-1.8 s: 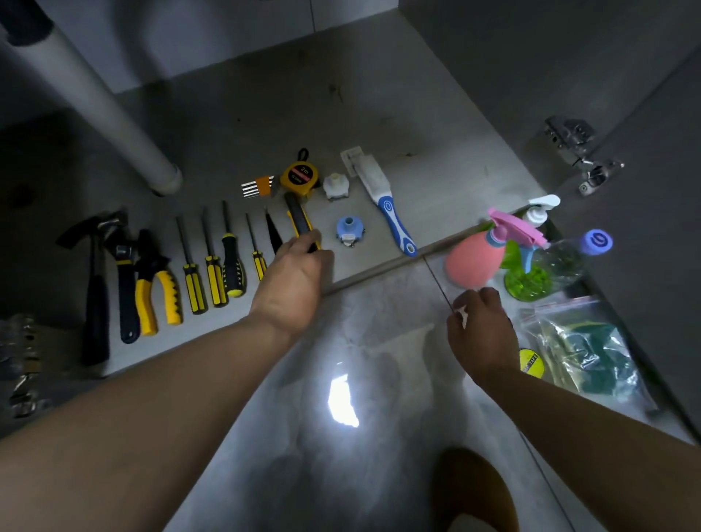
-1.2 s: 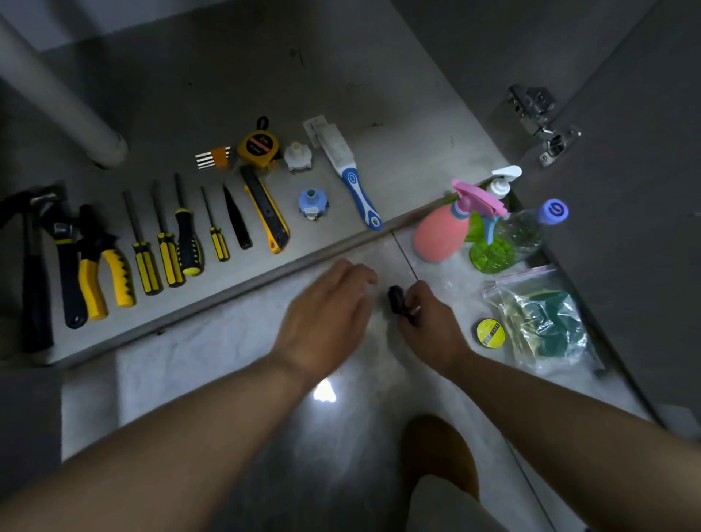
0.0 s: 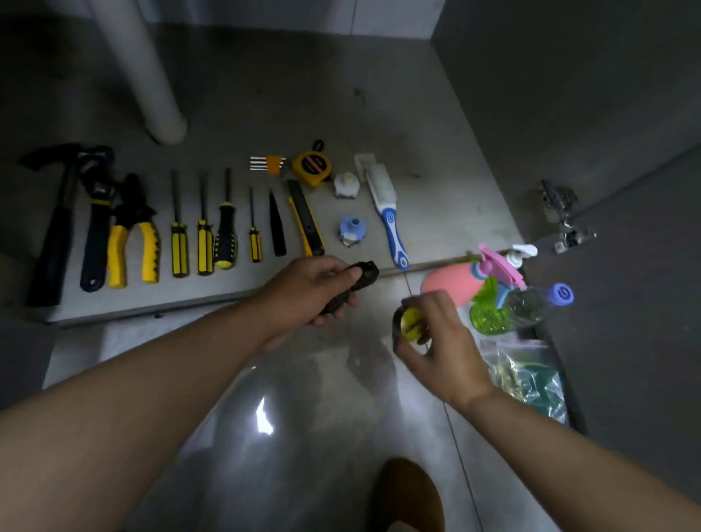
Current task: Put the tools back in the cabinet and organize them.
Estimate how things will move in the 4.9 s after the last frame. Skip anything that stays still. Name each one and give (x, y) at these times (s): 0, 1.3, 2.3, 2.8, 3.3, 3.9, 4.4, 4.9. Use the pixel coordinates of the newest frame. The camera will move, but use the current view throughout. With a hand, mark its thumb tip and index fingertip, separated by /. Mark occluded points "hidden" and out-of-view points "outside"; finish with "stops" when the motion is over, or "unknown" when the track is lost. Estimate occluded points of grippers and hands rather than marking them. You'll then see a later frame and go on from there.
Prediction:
small black plastic tool: (350, 285) (303, 224) (405, 222) (419, 228) stops
yellow-labelled tape roll: (411, 325) (403, 179) stops
pink spray bottle: (460, 280) (460, 280) (460, 280) (460, 280) (460, 280) (460, 280) (491, 269) (473, 193)
left hand: (357, 270)/(360, 287) (304, 238)/(307, 229) (352, 232)/(358, 209) (353, 231)/(359, 219) (455, 332)/(450, 304) (468, 291)/(462, 282) (468, 295)/(466, 231) (500, 231)/(463, 187)
right hand: (396, 339)/(401, 312) (370, 213)/(382, 204) (407, 236)/(419, 233) (414, 255)/(426, 239) (587, 366)/(585, 366) (553, 306)/(556, 295) (536, 224)/(540, 235) (533, 242)/(536, 225)

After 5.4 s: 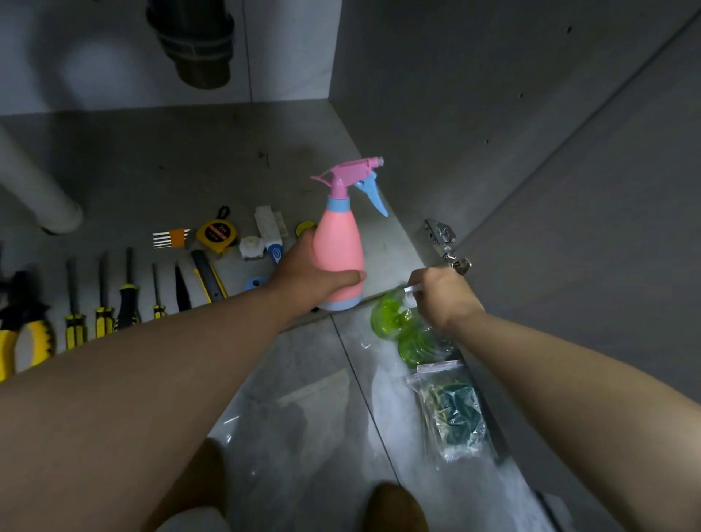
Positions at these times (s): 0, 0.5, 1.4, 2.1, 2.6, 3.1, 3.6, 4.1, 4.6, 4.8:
small black plastic tool: (307, 287) (307, 287) (307, 287) (307, 287) (307, 287) (303, 277) (303, 275) (301, 274) (299, 274) (315, 290)
pink spray bottle: (338, 241) (311, 229) (321, 198) (349, 194) (342, 198) stops
green soap pump bottle: (394, 312) (388, 241) (380, 202) stops
left hand: (364, 272)/(331, 233) (341, 257)/(302, 227) (346, 234)/(315, 195) (311, 263)/(322, 228) (304, 248)/(311, 217) (276, 252)/(284, 230) (277, 266)/(285, 234) (276, 266)/(281, 234) (279, 267)/(278, 237) (306, 269)/(311, 249)
right hand: (426, 294)/(410, 289) (424, 188)/(416, 186) (316, 220)/(338, 192) (334, 206)/(358, 181) (332, 214)/(361, 194) (309, 292)/(315, 282) (296, 252)/(301, 232) (283, 260)/(291, 228) (302, 281)/(317, 268) (354, 314)/(360, 312)

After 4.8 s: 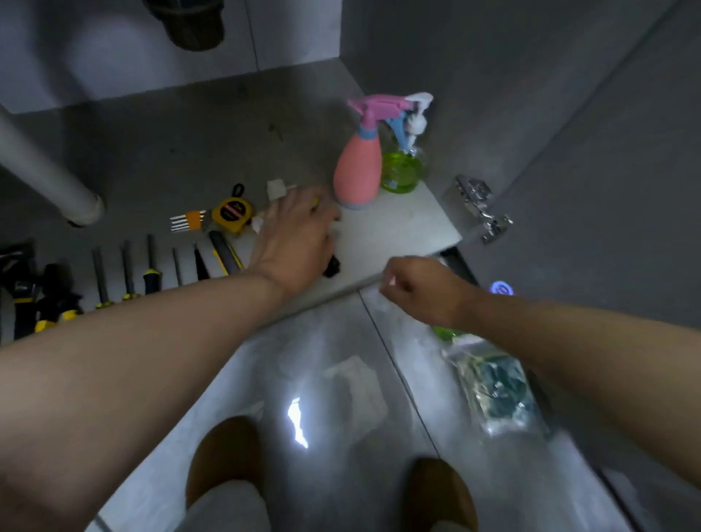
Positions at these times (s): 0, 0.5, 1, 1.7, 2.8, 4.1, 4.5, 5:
plastic bag of sponges: (495, 387) (495, 387) (484, 395) (456, 300) (491, 166) (433, 202) (431, 196) (426, 177)
left hand: (324, 240)/(328, 218) (448, 391)/(447, 385) (415, 388)/(412, 388) (429, 252)/(418, 255) (647, 22)/(405, 109) (448, 196)/(442, 204) (433, 184)/(421, 189) (431, 166)/(421, 172)
right hand: (380, 285)/(387, 282) (516, 407)/(506, 435) (487, 403)/(475, 408) (494, 278)/(449, 284) (579, 113)/(579, 107) (436, 211)/(436, 228) (440, 206)/(435, 217) (438, 196)/(430, 218)

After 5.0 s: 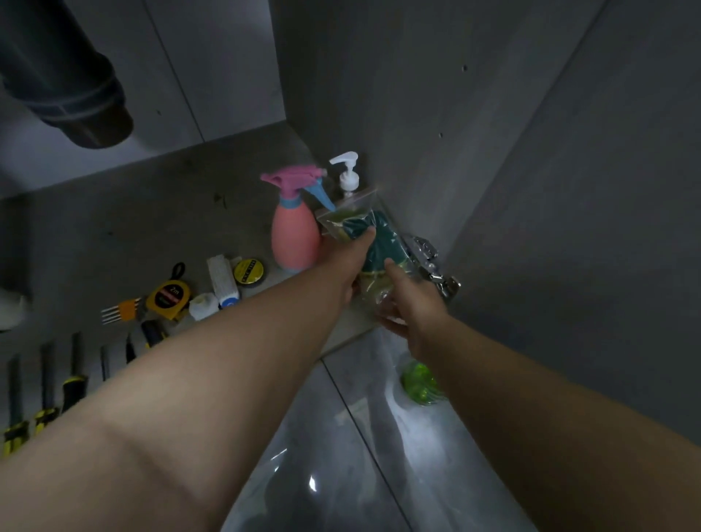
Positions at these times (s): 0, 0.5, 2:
clear bottle with blue cap: (422, 381) (426, 383) (317, 262)
plastic bag of sponges: (369, 241) (371, 257) (370, 258)
left hand: (376, 228)/(369, 233) (367, 260)/(335, 272) (332, 303)/(296, 267)
right hand: (384, 261)/(380, 283) (443, 385)/(433, 352) (369, 314)/(370, 325)

